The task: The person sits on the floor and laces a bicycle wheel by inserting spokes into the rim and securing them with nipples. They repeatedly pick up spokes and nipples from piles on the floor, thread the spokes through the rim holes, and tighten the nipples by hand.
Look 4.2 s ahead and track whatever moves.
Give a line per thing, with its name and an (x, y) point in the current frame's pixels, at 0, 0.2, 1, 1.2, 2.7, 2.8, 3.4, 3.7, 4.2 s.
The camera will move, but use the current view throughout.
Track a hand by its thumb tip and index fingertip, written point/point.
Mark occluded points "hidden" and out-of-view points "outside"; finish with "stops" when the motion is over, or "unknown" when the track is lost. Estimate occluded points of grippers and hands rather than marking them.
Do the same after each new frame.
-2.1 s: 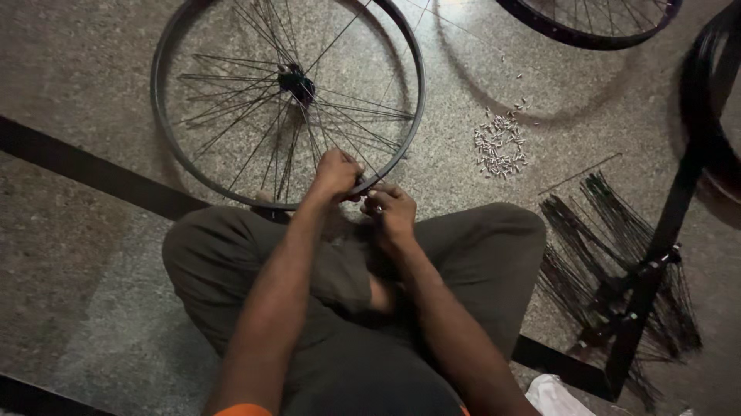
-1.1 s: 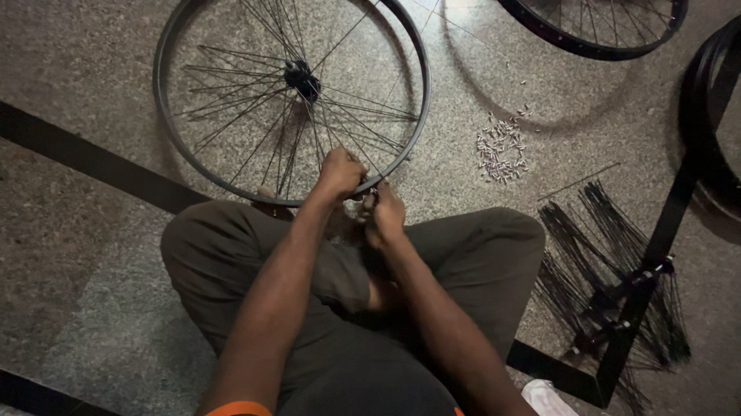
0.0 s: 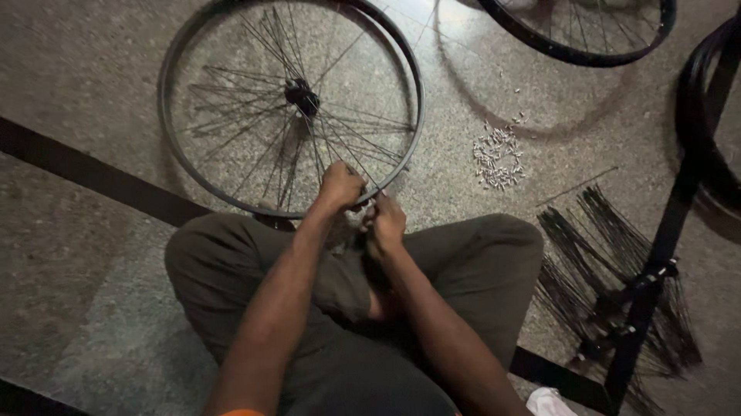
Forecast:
partly laced bicycle wheel: (296, 98) (296, 100) (312, 103) (308, 101) (317, 112) (316, 114) (315, 114) (313, 113) (317, 109)
left hand: (364, 180)/(359, 187) (359, 180)/(356, 184) (351, 135)/(343, 141) (341, 120)/(351, 136) (349, 136)/(338, 127) (349, 130)/(346, 132) (377, 197)/(376, 201) (374, 187)/(373, 189) (386, 185)/(381, 197)
right hand: (380, 197)/(376, 198) (380, 201)/(378, 199) (378, 83)/(381, 79) (381, 101)/(384, 106) (358, 80)/(360, 89) (384, 89)/(385, 92) (431, 194)/(424, 185) (421, 185)/(416, 189) (419, 189)/(416, 183)

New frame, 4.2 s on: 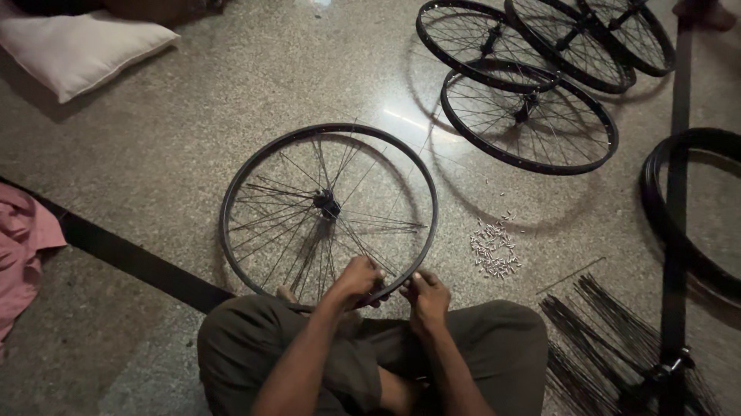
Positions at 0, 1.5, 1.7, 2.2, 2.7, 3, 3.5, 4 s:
left hand: (386, 272)/(383, 283) (379, 261)/(376, 268) (380, 259)/(377, 262) (383, 256)/(376, 259) (383, 255)/(377, 256) (386, 259)/(378, 259) stops
right hand: (416, 275)/(413, 270) (388, 288)/(386, 282) (387, 283)/(388, 279) (389, 279)/(388, 274) (390, 277)/(391, 271) (394, 274)/(390, 270) (398, 271)/(390, 276) (392, 275)/(389, 268)

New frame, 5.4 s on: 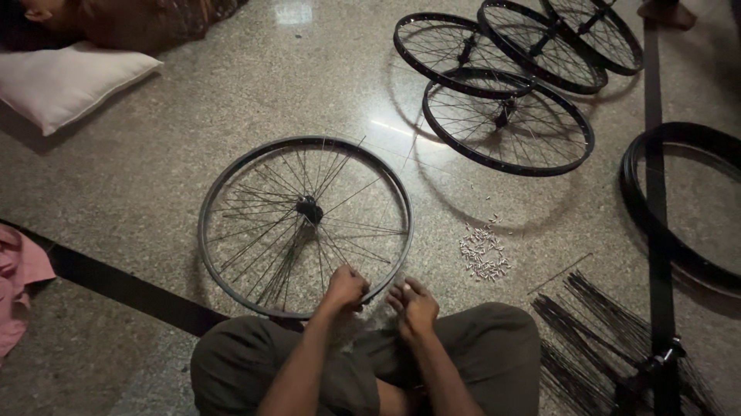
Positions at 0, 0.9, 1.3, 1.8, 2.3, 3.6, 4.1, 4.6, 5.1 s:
left hand: (368, 279)/(362, 284) (372, 277)/(366, 274) (371, 272)/(365, 267) (373, 271)/(369, 268) (380, 279)/(379, 290) (380, 274)/(372, 278) (377, 277)/(372, 286) (351, 302)/(347, 301) (347, 247)/(343, 246)
right hand: (407, 287)/(406, 278) (392, 292)/(391, 286) (383, 292)/(385, 285) (383, 290)/(387, 286) (383, 288)/(385, 284) (385, 286)/(386, 282) (382, 289)/(384, 285) (385, 293)/(389, 294) (355, 228)/(362, 221)

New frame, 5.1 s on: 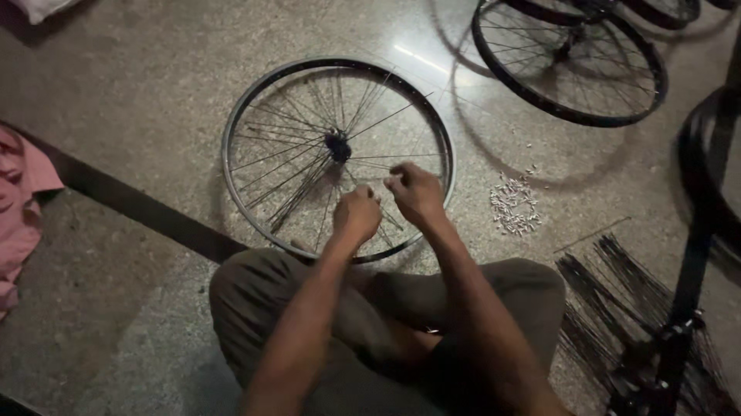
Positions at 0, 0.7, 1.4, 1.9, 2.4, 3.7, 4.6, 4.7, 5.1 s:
partly laced bicycle wheel: (338, 154) (332, 153) (329, 152) (326, 157) (349, 176) (345, 166) stops
left hand: (374, 199)/(369, 197) (356, 177)/(355, 174) (357, 180)/(354, 176) (366, 183)/(367, 172) (397, 255)/(391, 263) (416, 236)/(403, 225) (415, 229)/(405, 221) stops
right hand: (387, 180)/(395, 172) (371, 174)/(368, 176) (348, 135)/(349, 141) (413, 246)/(413, 245) (454, 251)/(457, 238) (427, 251)/(431, 247) (418, 247)/(425, 242) stops

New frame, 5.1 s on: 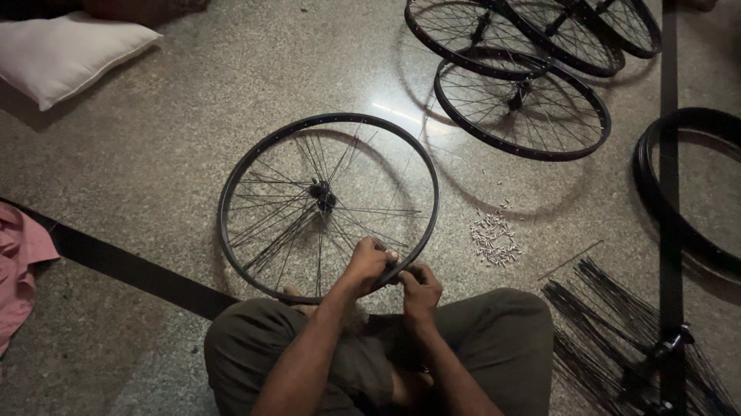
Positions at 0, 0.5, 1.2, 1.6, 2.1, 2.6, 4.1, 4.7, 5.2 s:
partly laced bicycle wheel: (326, 201) (323, 201) (324, 201) (327, 203) (327, 202) (326, 201) (306, 210) (338, 206) (331, 201)
left hand: (396, 253)/(388, 252) (395, 251)/(391, 257) (394, 258)/(387, 259) (402, 260)/(392, 262) (398, 255)/(389, 261) (399, 262)/(395, 264) (365, 254)/(364, 267) (390, 273)/(391, 283) (393, 259)/(390, 265)
right hand: (402, 271)/(403, 268) (399, 274)/(400, 269) (397, 276)/(400, 271) (404, 276)/(406, 270) (402, 271)/(403, 267) (403, 272)/(404, 268) (407, 259)/(403, 260) (427, 260)/(425, 259) (408, 272)/(407, 269)

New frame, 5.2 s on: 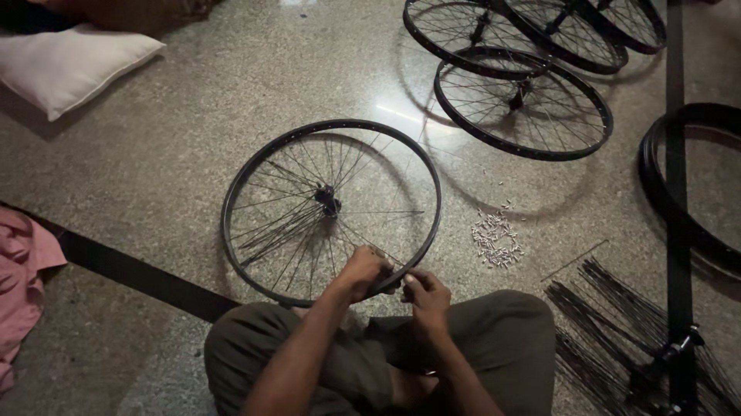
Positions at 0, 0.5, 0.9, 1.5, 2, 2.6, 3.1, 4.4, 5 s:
partly laced bicycle wheel: (330, 207) (328, 206) (327, 207) (321, 212) (321, 207) (323, 207) (320, 218) (318, 196) (316, 197)
left hand: (392, 265)/(389, 270) (393, 262)/(391, 264) (396, 265)/(392, 274) (393, 271)/(383, 277) (390, 272)/(384, 278) (390, 273)/(384, 276) (379, 295)/(366, 302) (341, 228)/(337, 226) (338, 220)/(328, 215)
right hand: (408, 277)/(406, 274) (400, 279)/(403, 274) (400, 280)/(409, 277) (392, 283)/(400, 280) (393, 282)/(398, 278) (395, 283)/(399, 277) (390, 300)/(393, 299) (362, 195)/(364, 193) (347, 196)/(337, 200)

